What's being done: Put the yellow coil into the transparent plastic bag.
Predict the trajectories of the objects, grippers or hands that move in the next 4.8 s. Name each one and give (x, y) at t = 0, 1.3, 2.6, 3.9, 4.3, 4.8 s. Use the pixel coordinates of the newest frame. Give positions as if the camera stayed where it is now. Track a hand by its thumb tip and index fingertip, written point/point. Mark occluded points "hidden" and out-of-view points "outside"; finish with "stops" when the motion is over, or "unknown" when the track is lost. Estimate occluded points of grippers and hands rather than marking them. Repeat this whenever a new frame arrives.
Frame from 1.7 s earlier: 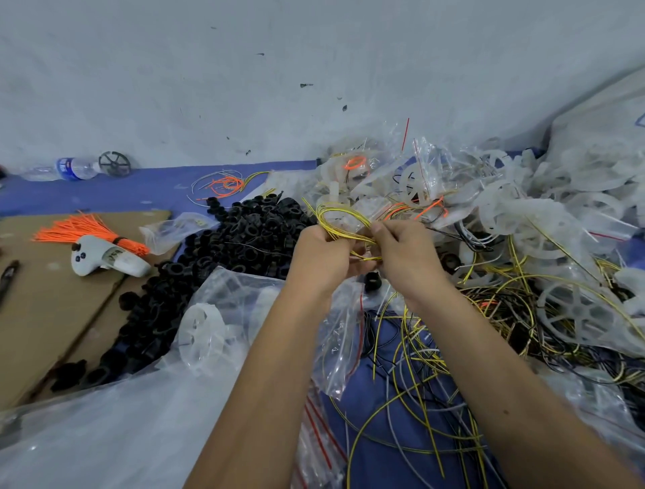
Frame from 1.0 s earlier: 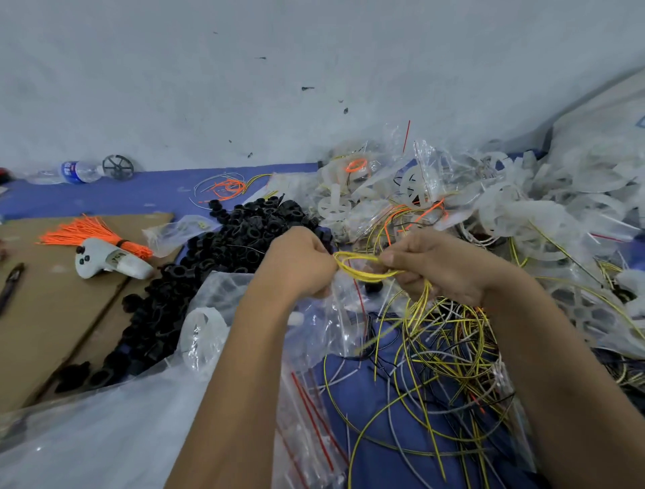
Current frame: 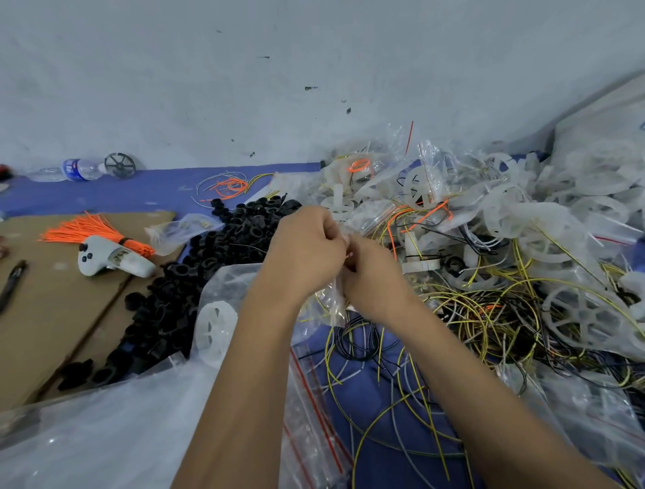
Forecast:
yellow wire coil: hidden (272, 301) (291, 321) (294, 314) (297, 310) (260, 311)
large transparent zip bag with parts: (257, 313) (278, 313) (294, 315) (320, 316) (319, 315) (291, 321)
white wire coil: (486, 240) (486, 240) (486, 240) (485, 236) (472, 234) (427, 264)
left hand: (344, 235)/(339, 244) (319, 288)/(326, 291) (367, 271)/(364, 275) (420, 257)/(407, 278) (407, 262)/(402, 282) (363, 292)/(352, 305)
right hand: (345, 265)/(336, 269) (361, 277)/(359, 283) (339, 306)/(322, 284) (476, 247)/(482, 237) (460, 250)/(475, 246) (419, 298)/(433, 287)

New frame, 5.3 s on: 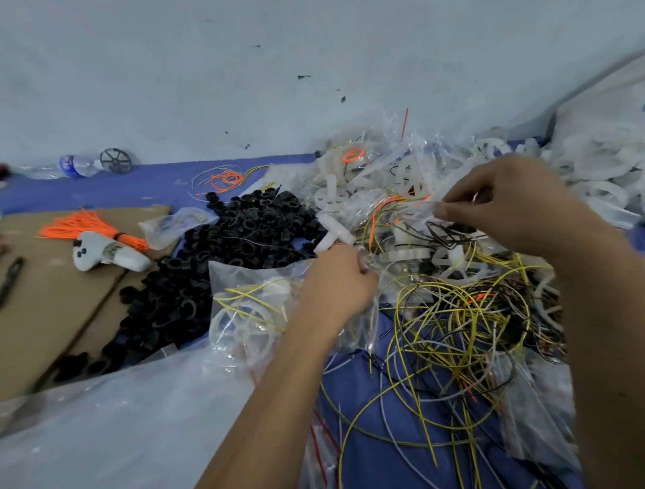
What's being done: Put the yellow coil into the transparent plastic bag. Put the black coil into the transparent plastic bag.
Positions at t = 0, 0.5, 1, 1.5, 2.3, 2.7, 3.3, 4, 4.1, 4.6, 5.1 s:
yellow wire coil: (252, 300) (252, 304) (235, 304) (219, 306) (219, 303) (224, 304) (229, 304) (221, 304) (222, 302) (226, 305) (232, 284)
large transparent zip bag with parts: (282, 313) (281, 311) (280, 311) (273, 309) (271, 304) (270, 309) (263, 309) (256, 303) (254, 302) (252, 307) (291, 291)
white wire coil: (428, 224) (371, 248) (374, 225) (414, 199) (387, 260) (396, 247) (421, 166) (341, 233) (343, 234) hidden hidden
left hand: (369, 271)/(354, 282) (361, 291)/(356, 288) (343, 261)/(329, 262) (311, 275)/(315, 279) (309, 276)/(314, 282) (362, 211)/(344, 199) (338, 272)/(319, 276) (316, 230)/(309, 243) (317, 230)/(306, 241) (315, 228)/(311, 234) (348, 241)/(353, 243)
right hand: (430, 209)/(440, 212) (390, 227)/(394, 235) (406, 199)/(400, 205) (431, 173)/(429, 177) (417, 245)/(423, 250) (405, 225)/(412, 224) (422, 147)/(420, 159) (368, 243)/(365, 251) (377, 242)/(376, 253) (334, 268)/(336, 276) (327, 261)/(320, 259)

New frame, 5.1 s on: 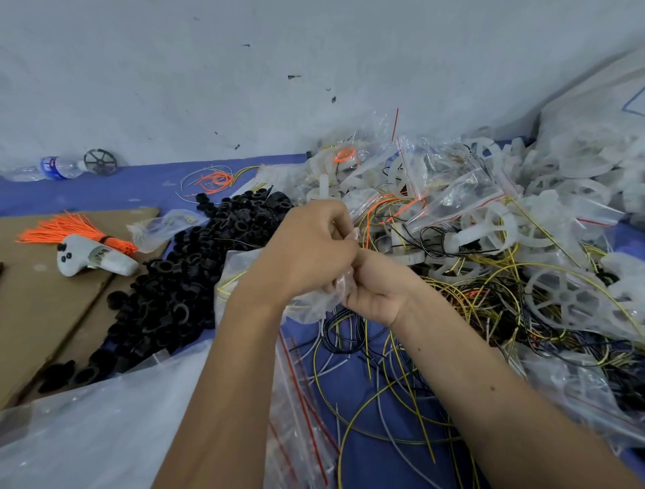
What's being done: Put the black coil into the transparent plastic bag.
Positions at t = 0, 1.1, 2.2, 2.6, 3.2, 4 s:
yellow wire coil: (227, 286) (275, 326) (300, 323) (247, 302) (255, 302) (248, 307)
large transparent zip bag with parts: (287, 292) (292, 290) (306, 290) (282, 297) (285, 299) (278, 299)
black wire coil: (425, 242) (425, 242) (425, 242) (425, 242) (432, 243) (435, 225)
left hand: (342, 241)/(347, 243) (308, 245)/(307, 249) (361, 234)/(356, 238) (350, 226)/(348, 235) (350, 263)/(348, 270) (346, 258)/(343, 264)
right hand: (321, 261)/(315, 259) (329, 297)/(338, 299) (339, 285)/(334, 276) (345, 283)/(338, 279) (416, 267)/(444, 254) (425, 237)/(431, 235)

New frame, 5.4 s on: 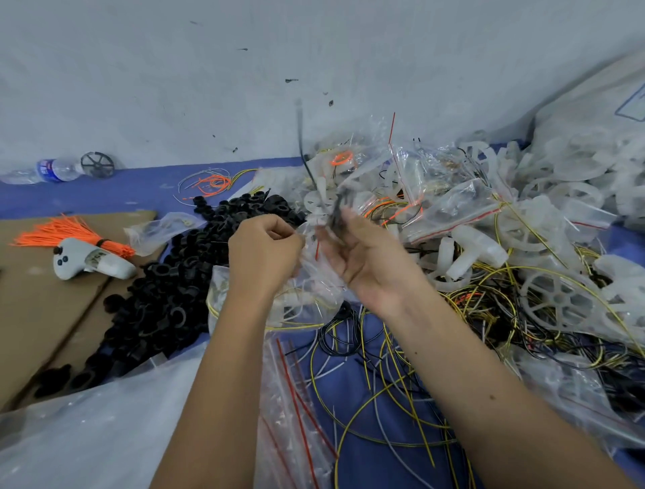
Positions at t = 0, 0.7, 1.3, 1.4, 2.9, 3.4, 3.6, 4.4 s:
yellow wire coil: (282, 321) (288, 318) (285, 313) (288, 313) (299, 312) (239, 318) (252, 303) (245, 317)
large transparent zip bag with parts: (285, 287) (290, 286) (290, 288) (291, 288) (299, 287) (272, 299) (279, 293) (273, 301)
black wire coil: (333, 207) (344, 237) (386, 202) (377, 206) (347, 216) (324, 243) (315, 254) (278, 298)
left hand: (296, 239)/(297, 244) (297, 228)/(299, 239) (296, 223)/(302, 230) (292, 218)/(298, 225) (315, 209)/(317, 218) (348, 210)/(350, 216) (367, 218)/(370, 223) (361, 222)/(359, 232)
right hand: (340, 214)/(334, 217) (355, 214)/(362, 217) (402, 181)/(406, 186) (390, 183)/(397, 189) (355, 211)/(363, 218) (336, 276)/(327, 266) (331, 234)/(312, 273) (336, 266)/(317, 254)

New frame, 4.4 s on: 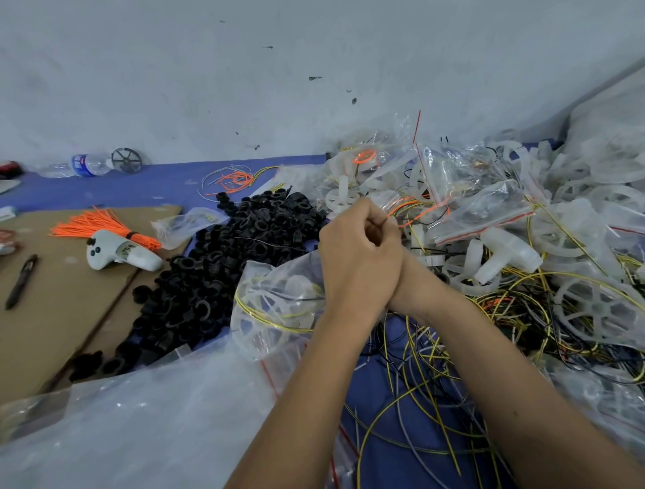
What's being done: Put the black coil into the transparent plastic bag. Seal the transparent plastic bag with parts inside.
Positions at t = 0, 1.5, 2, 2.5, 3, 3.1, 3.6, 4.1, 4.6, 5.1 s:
yellow wire coil: (270, 313) (282, 282) (281, 269) (294, 274) (288, 292) (296, 292) (291, 286) (274, 284) (261, 283) (257, 286)
large transparent zip bag with parts: (297, 297) (321, 273) (317, 251) (330, 260) (319, 277) (327, 277) (324, 279) (306, 281) (316, 279) (295, 279)
black wire coil: (302, 295) (308, 278) (307, 266) (327, 270) (309, 282) (314, 285) hidden hidden hidden hidden
small zip bag with red stripe: (481, 214) (481, 214) (481, 214) (481, 214) (481, 214) (481, 214) (445, 200) (456, 212) (393, 207) (366, 254)
left hand: (388, 221)/(387, 232) (263, 253)/(260, 245) (261, 213)/(280, 226) (307, 254)/(313, 250) (283, 223)/(266, 245) (285, 204)/(263, 213) (406, 253)/(372, 251) (358, 250)/(356, 272) (336, 240)/(334, 247) (333, 204)/(334, 213)
right hand: (360, 265)/(343, 252) (365, 259)/(335, 229) (347, 239)/(326, 188) (368, 242)/(355, 202) (356, 266)/(339, 259) (347, 272)/(331, 259) (433, 200)/(446, 201) (463, 207)/(467, 204) (428, 189)/(425, 192) (351, 248)/(339, 243)

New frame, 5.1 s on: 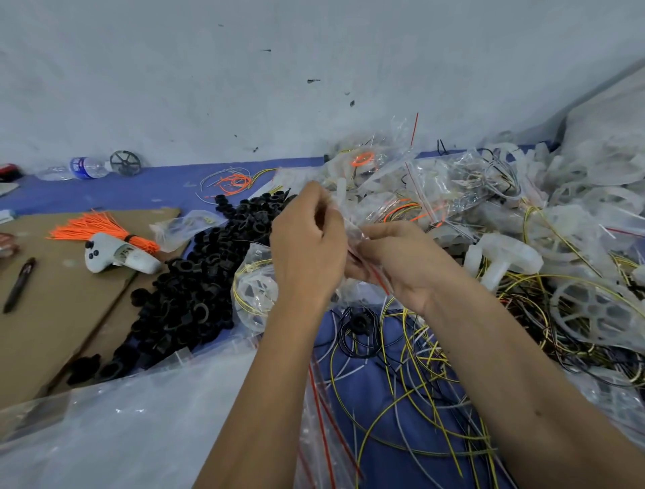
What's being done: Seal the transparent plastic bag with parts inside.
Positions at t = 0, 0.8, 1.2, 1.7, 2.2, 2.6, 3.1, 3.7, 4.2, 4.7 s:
yellow wire coil: (254, 289) (333, 327) (319, 313) (320, 318) (335, 328) (397, 452) (402, 453) (404, 456) (409, 453) (408, 449)
large transparent zip bag with parts: (292, 282) (343, 289) (347, 280) (350, 279) (347, 277) (399, 386) (396, 371) (400, 366) stops
white wire coil: hidden hidden hidden hidden (347, 307) (428, 407) (413, 397) (418, 388) stops
small zip bag with red stripe: (363, 257) (338, 299) (333, 274) (343, 281) (324, 292) (377, 414) (378, 404) (380, 403) (383, 400) (379, 388)
left hand: (330, 207)/(331, 216) (392, 214)/(389, 229) (311, 221)/(334, 240) (332, 251)/(328, 269) (315, 238)/(313, 257) (384, 264)/(380, 277) (348, 265)/(341, 278) (363, 235)/(374, 296) (357, 245)/(333, 289) (343, 254)/(310, 283)
right hand: (348, 251)/(336, 246) (355, 250)/(351, 255) (375, 288)/(364, 272) (376, 237)/(353, 243) (417, 195)/(412, 206) (380, 230)/(380, 250) (387, 234)/(398, 284) (392, 212)/(414, 256) (402, 218)/(420, 270) (406, 251)/(421, 284)

